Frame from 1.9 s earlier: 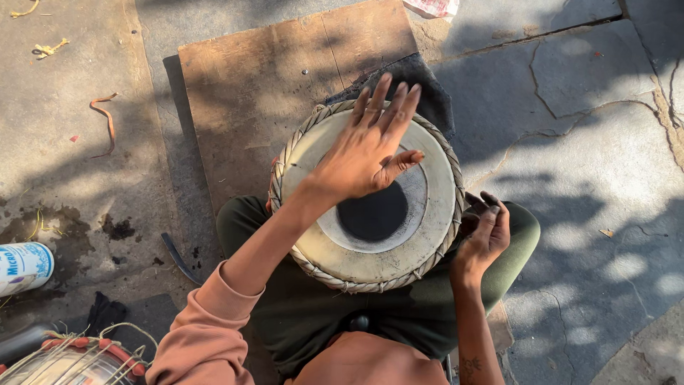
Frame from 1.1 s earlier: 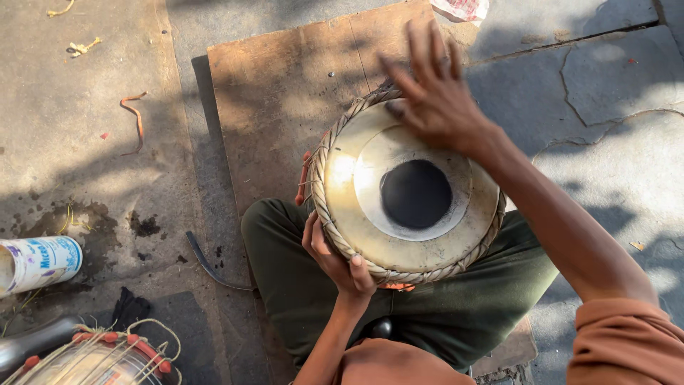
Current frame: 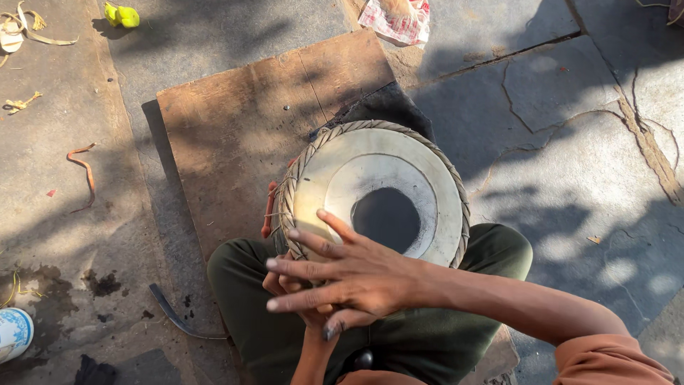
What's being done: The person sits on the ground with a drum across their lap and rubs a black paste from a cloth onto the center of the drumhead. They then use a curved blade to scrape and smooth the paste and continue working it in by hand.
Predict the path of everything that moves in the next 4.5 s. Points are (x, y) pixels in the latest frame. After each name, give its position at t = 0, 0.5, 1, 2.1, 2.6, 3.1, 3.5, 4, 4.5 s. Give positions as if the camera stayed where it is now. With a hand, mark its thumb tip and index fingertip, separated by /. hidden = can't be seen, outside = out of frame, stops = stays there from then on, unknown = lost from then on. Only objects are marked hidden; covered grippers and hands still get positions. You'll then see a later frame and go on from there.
tabla drum with cream head and black center: (373, 205) (365, 217) (364, 222) (360, 227) (364, 231) (367, 228) (369, 229) (372, 234) (367, 233)
left hand: (329, 285)/(294, 255) (301, 284)/(281, 254) (380, 186)/(347, 122) (485, 358)/(533, 286) (470, 345)/(523, 299) outside/(525, 353) (463, 368)/(509, 319) (465, 384)/(513, 348) (479, 367)/(505, 310)
right hand: (338, 283)/(302, 240) (310, 197)/(287, 149) (425, 129)/(396, 132) (451, 159)/(431, 167) (460, 172)/(441, 181) (468, 181)/(447, 187) (473, 184)/(453, 192) (475, 191)/(453, 193) (473, 194)/(454, 201)

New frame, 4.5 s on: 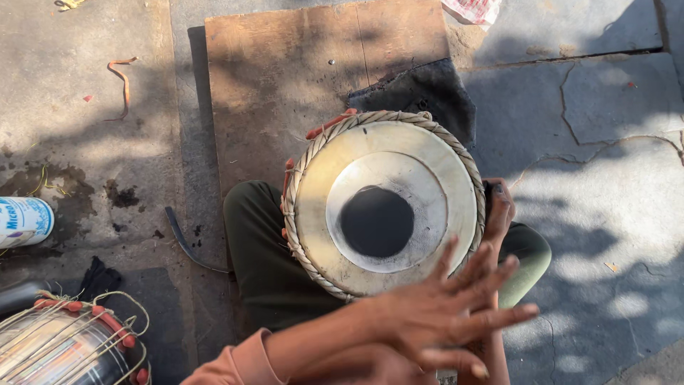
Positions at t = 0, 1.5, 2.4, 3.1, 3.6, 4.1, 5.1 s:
tabla drum with cream head and black center: (384, 206) (398, 187) (388, 192) stops
smooth black polishing stone: hidden hidden hidden (415, 301) (474, 356) (491, 326) (542, 270)
left hand: (465, 357)/(505, 310) (409, 176)/(383, 110) (356, 305)/(351, 271) (441, 334)/(413, 274) (462, 356)/(489, 350) (417, 214)/(424, 167) (340, 248)/(343, 233)
right hand: (501, 192)/(479, 196) (361, 326)/(361, 318) (360, 328)/(361, 315) (506, 317)/(486, 299) (499, 288)/(462, 270) (532, 305)/(518, 293) (620, 253)/(582, 234)

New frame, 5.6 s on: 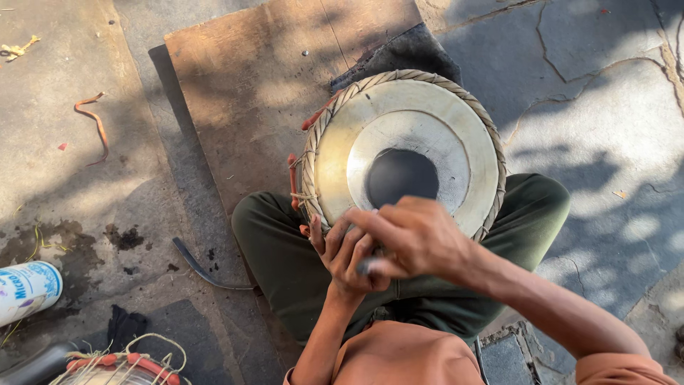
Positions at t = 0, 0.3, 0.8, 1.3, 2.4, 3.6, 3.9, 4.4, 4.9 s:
smooth black polishing stone: (465, 206) (392, 201) hidden hidden hidden hidden hidden hidden hidden
left hand: (377, 249)/(375, 229) (373, 248)/(367, 230) (369, 246)/(358, 235) (366, 250)/(349, 242) (368, 256)/(337, 244) (375, 258)/(333, 231) (377, 257)/(326, 231) (376, 259)/(327, 230) (380, 260)/(331, 229)
right hand: (372, 229)/(370, 186) (392, 186)/(387, 151) (392, 187)/(385, 162) (419, 102)/(420, 74) (398, 109)/(400, 91) (359, 96)/(362, 71) (338, 153)/(338, 120) (355, 97)/(360, 75) (339, 195)/(325, 168)

